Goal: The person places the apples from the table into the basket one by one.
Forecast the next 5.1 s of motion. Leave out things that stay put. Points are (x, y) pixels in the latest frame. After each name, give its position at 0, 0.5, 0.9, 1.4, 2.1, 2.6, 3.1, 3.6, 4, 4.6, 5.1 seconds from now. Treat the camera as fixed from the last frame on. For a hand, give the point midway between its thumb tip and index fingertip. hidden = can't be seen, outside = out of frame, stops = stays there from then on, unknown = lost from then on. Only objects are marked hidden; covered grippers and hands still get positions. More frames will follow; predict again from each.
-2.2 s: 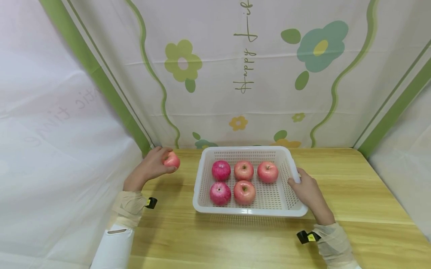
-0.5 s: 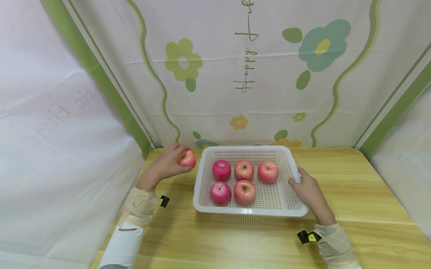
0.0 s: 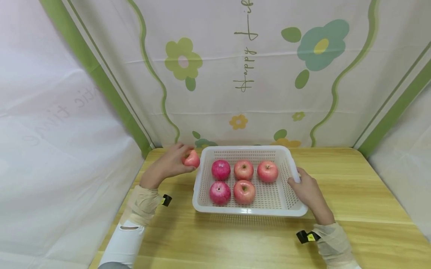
pink-red apple: (192, 159) (197, 158) (201, 158) (205, 159) (210, 159) (213, 158) (218, 159) (223, 159) (226, 161) (232, 162) (236, 163)
left hand: (194, 159) (198, 159) (202, 159) (206, 160) (213, 161) (217, 160) (221, 160) (226, 162) (229, 163) (235, 163) (239, 164)

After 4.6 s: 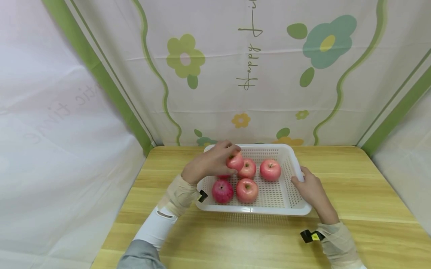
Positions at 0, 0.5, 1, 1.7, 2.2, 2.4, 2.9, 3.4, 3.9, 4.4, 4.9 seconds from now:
pink-red apple: (235, 161) (239, 162) (244, 163) (251, 167) (256, 170) (259, 172) (265, 176) (269, 182) (271, 185) (273, 188) (274, 190)
left hand: (238, 162) (242, 163) (247, 165) (255, 169) (260, 173) (263, 173) (268, 179) (273, 184) (276, 188) (278, 190) (279, 192)

